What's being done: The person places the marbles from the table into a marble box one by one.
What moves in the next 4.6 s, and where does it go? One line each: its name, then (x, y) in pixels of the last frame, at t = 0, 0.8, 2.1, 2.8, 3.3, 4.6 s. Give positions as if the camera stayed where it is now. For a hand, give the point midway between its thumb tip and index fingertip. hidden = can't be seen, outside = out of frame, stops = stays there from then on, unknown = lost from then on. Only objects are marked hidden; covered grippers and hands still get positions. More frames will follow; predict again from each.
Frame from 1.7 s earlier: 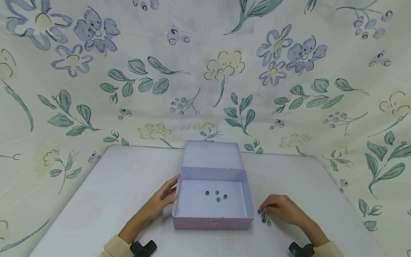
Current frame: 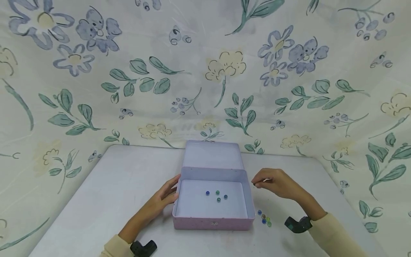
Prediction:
dark blue marble: (254, 184) (235, 178) hidden hidden hidden (213, 191)
right hand: (243, 184) (224, 178) (197, 188) (198, 191) (198, 192) (231, 172)

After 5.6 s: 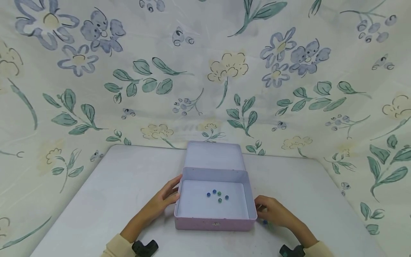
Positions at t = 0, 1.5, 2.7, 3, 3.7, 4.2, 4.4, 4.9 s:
blue marble: hidden (261, 200) (232, 176) (223, 176) (210, 185) (212, 189) stops
right hand: (241, 208) (249, 200) (220, 177) (211, 177) (199, 186) (200, 189) stops

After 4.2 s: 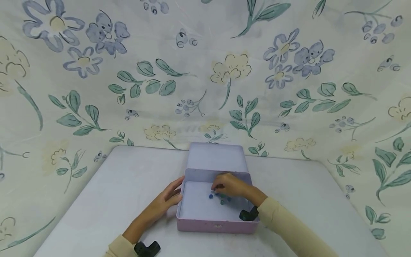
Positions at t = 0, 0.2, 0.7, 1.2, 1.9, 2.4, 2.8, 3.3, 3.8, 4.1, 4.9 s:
yellow marble: (273, 222) (273, 222) (273, 222) (273, 222) (273, 222) (273, 222) (273, 222) (273, 222) (273, 222) (273, 222) (276, 210)
right hand: (203, 190) (204, 192) (204, 193) (202, 187) (226, 180) (249, 192) (259, 207) (262, 215) (261, 219) (261, 220) (263, 208)

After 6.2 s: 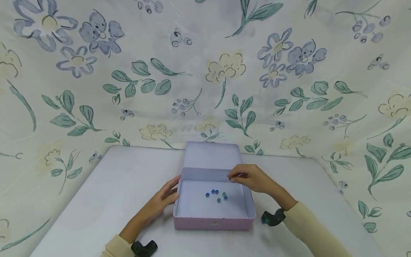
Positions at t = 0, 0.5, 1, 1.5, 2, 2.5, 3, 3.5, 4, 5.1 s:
yellow marble: (230, 178) (218, 178) (210, 185) (210, 188) stops
right hand: (219, 179) (207, 178) (199, 185) (199, 187) (200, 190) (198, 190) (202, 179) (220, 175) (241, 182) (261, 217)

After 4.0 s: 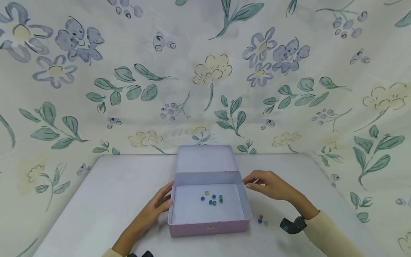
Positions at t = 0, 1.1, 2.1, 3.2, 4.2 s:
light green marble: (266, 223) (266, 223) (263, 225) (265, 215) (234, 183)
right hand: (234, 184) (256, 217) (251, 224) (254, 212) (222, 182)

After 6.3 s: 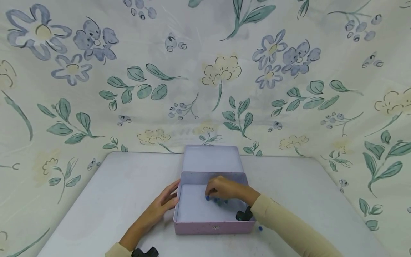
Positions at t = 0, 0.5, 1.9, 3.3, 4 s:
right hand: (198, 195) (198, 198) (229, 179) (247, 226) (246, 228)

